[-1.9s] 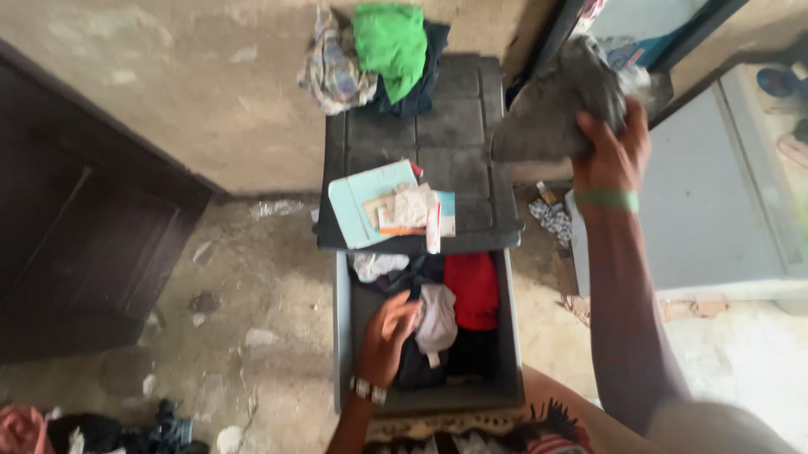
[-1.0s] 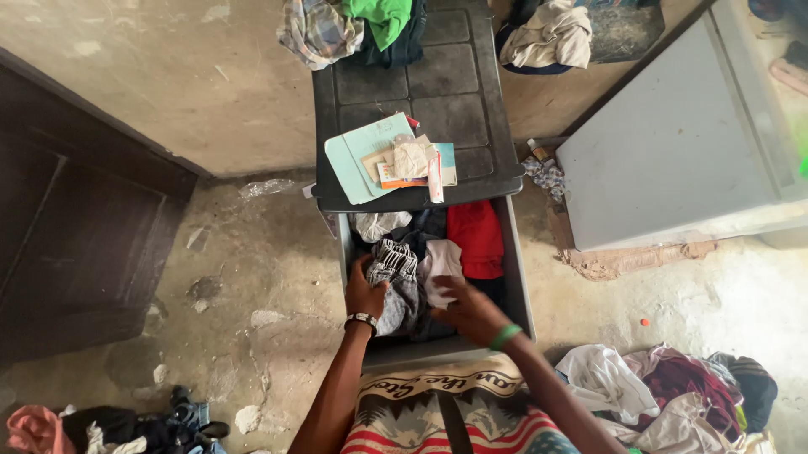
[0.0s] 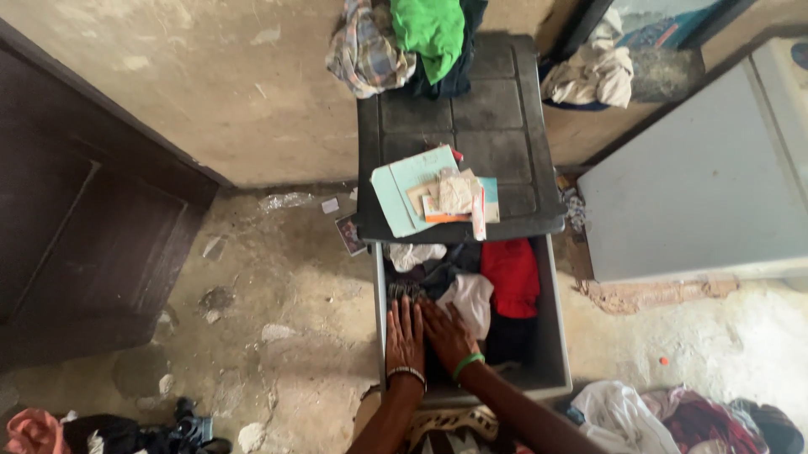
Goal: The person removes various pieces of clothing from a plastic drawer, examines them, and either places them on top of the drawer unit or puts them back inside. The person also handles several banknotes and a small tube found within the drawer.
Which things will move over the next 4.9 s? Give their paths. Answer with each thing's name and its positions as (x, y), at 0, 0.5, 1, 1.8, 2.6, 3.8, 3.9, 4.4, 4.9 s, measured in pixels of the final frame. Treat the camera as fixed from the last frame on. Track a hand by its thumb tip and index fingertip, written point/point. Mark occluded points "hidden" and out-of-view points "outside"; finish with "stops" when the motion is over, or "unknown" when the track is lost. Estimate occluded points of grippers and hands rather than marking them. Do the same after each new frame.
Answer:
grey shorts: (408, 309) (409, 307) (415, 324) hidden hidden hidden hidden hidden hidden
green garment: (429, 32) (429, 32) (426, 22) (470, 344) (419, 348) (412, 297) (405, 294) stops
dark navy garment: (452, 69) (452, 69) (452, 69) (452, 69) (452, 69) (452, 69) (452, 69) (445, 43) (502, 30)
left hand: (416, 340)/(416, 301) (445, 365)/(433, 324) (438, 371)/(422, 344) (473, 362)/(454, 297) (421, 341)/(412, 330) (424, 311)/(409, 273) (424, 321)/(420, 278) (442, 373)/(430, 332) (441, 366)/(429, 330)
right hand: (432, 335)/(419, 309) (442, 221)/(423, 211) (424, 75)/(428, 47) (490, 371)/(506, 313) (441, 361)/(439, 331) (444, 308)/(438, 305) (485, 236)/(463, 258) (450, 58)/(463, 68) (517, 59)/(523, 53)

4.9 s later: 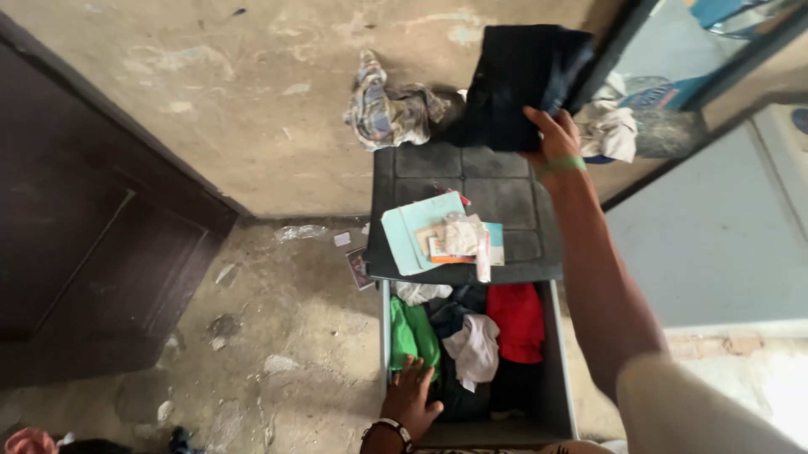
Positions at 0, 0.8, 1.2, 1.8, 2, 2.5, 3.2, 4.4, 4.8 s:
dark navy garment: (520, 88) (700, 310) (521, 418) (440, 340) (442, 340) (438, 348) (425, 371) stops
plaid garment: (391, 111) (391, 111) (391, 111) (391, 111) (391, 111) (391, 111) (391, 111) (404, 83) (463, 290)
left hand: (439, 405)/(428, 366) (494, 370)/(496, 351) (486, 425)/(481, 402) (444, 356)/(393, 320) (443, 356)/(400, 314) (435, 364)/(424, 307) (459, 381)/(447, 325) (389, 294)/(390, 279) (461, 304)/(451, 268)
right hand: (533, 114)/(539, 108) (675, 357)/(652, 327) (540, 449)/(531, 404) (453, 364)/(444, 343) (442, 354)/(444, 341) (429, 372)/(433, 343) (483, 385)/(474, 367) (444, 112)/(448, 95) (526, 362)/(522, 309)

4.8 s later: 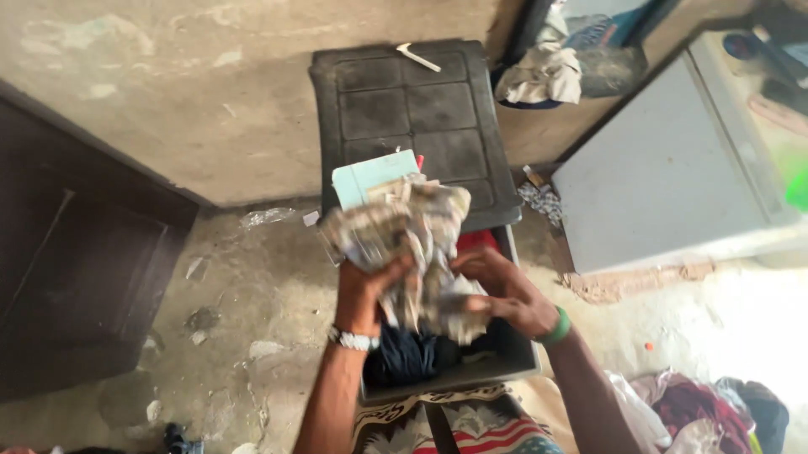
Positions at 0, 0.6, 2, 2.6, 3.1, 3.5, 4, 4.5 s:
plaid garment: (407, 250) (466, 329) (481, 324) (478, 336) (474, 340) (466, 337) stops
light blue booklet: (371, 178) (371, 178) (371, 178) (371, 178) (371, 178) (375, 204) (376, 179) (346, 203)
stack of cards and banknotes: (417, 210) (417, 210) (417, 210) (417, 210) (417, 210) (417, 210) (420, 179) (415, 163)
small white and red tube: (444, 231) (444, 231) (444, 231) (444, 231) (444, 231) (444, 231) (450, 190) (446, 175)
left hand: (408, 263)/(397, 232) (466, 344)/(449, 314) (478, 345)/(474, 305) (457, 350)/(433, 304) (425, 338)/(403, 310) (378, 230)/(325, 221) (378, 204)/(359, 194) (369, 225)/(339, 219)
right hand: (475, 305)/(467, 258) (503, 347)/(502, 345) (513, 392)/(490, 355) (497, 382)/(488, 350) (490, 358)/(485, 337) (445, 260)/(461, 223) (449, 200)/(446, 174) (426, 218)/(421, 216)

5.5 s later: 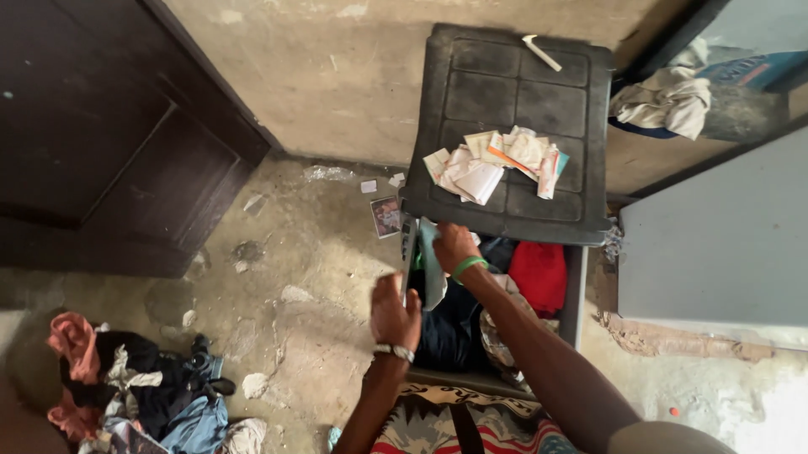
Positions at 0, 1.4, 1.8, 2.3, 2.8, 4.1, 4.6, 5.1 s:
folded white papers: (471, 177) (471, 177) (471, 177) (471, 177) (480, 174) (433, 236) (474, 224) (474, 224)
stack of cards and banknotes: (519, 151) (519, 151) (519, 151) (519, 151) (519, 151) (519, 151) (522, 148) (496, 153)
left hand: (419, 294)/(405, 280) (468, 357)/(456, 339) (455, 356)/(430, 316) (456, 313)/(442, 294) (454, 238)/(448, 224) (440, 279)/(437, 265) (457, 245)/(456, 235) (461, 162)/(441, 149)
right hand: (438, 241)/(440, 230) (425, 287)/(436, 260) (413, 282)/(418, 262) (478, 219)/(480, 220) (475, 177)/(512, 171) (441, 262)/(449, 227) (547, 161)/(576, 160) (509, 155)/(553, 152)

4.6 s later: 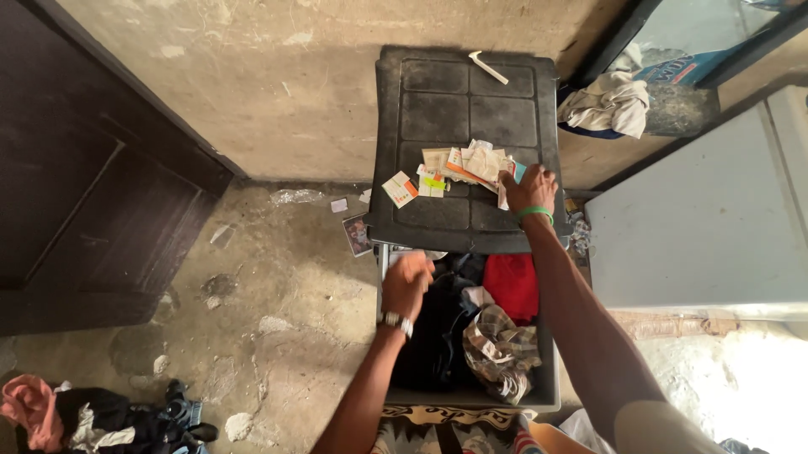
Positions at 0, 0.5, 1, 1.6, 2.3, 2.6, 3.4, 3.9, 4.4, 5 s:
stack of cards and banknotes: (477, 165) (454, 172) (448, 176) (453, 155) (434, 284) (414, 258) (420, 260) (412, 269) stops
small white and red tube: (505, 187) (505, 187) (505, 187) (505, 187) (505, 187) (505, 187) (496, 207) (476, 253) (399, 281) (399, 281)
left hand: (424, 268)/(423, 258) (420, 184)/(399, 173) (443, 178)/(434, 191) (448, 167)/(442, 157) (428, 304)/(397, 270) (426, 304)/(408, 258) (427, 292)/(407, 255) (435, 311)/(418, 275) (426, 347)/(418, 318) (431, 184)/(451, 147)
right hand: (502, 176)/(529, 172) (465, 174)/(507, 166) (453, 180)/(487, 162) (453, 171)/(467, 141) (433, 291)/(434, 280) (411, 260)/(418, 248) (478, 216)/(525, 195) (475, 262)/(477, 253) (412, 283)/(414, 279) (462, 181)/(468, 154)

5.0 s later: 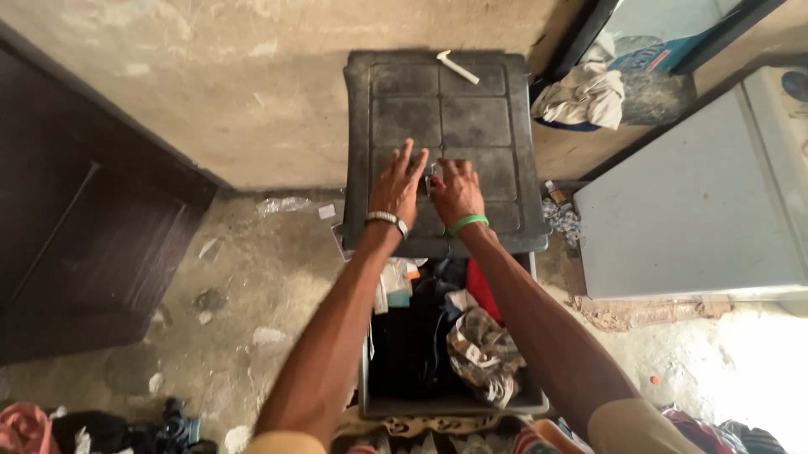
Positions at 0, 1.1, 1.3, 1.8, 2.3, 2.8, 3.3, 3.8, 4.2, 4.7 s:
keys with red fob: (434, 182) (422, 249) (412, 327) hidden hidden hidden (394, 350) stops
small dark and silver trinket: (417, 182) (417, 182) (417, 182) (417, 182) (406, 228) (382, 362) hidden hidden hidden hidden
grey plastic drawer: (451, 335) (451, 335) (451, 335) (451, 335) (451, 335) (451, 335) (443, 326) (452, 333) (455, 366) (463, 441)
left hand: (407, 192)/(423, 153) (406, 249)/(408, 237) (400, 319)/(399, 317) (413, 362)/(386, 329) (415, 363)/(388, 329) (406, 393)/(403, 358) (366, 353)/(340, 328) (377, 364)/(373, 357) (376, 426)/(377, 416) outside
right hand: (438, 186)/(442, 160) (427, 257)/(432, 247) (415, 327)/(419, 316) (400, 328)/(405, 329) (415, 209)/(423, 196) (391, 343)/(392, 330) (511, 334)/(535, 312) (525, 344)/(526, 346) (532, 398)/(535, 399) outside

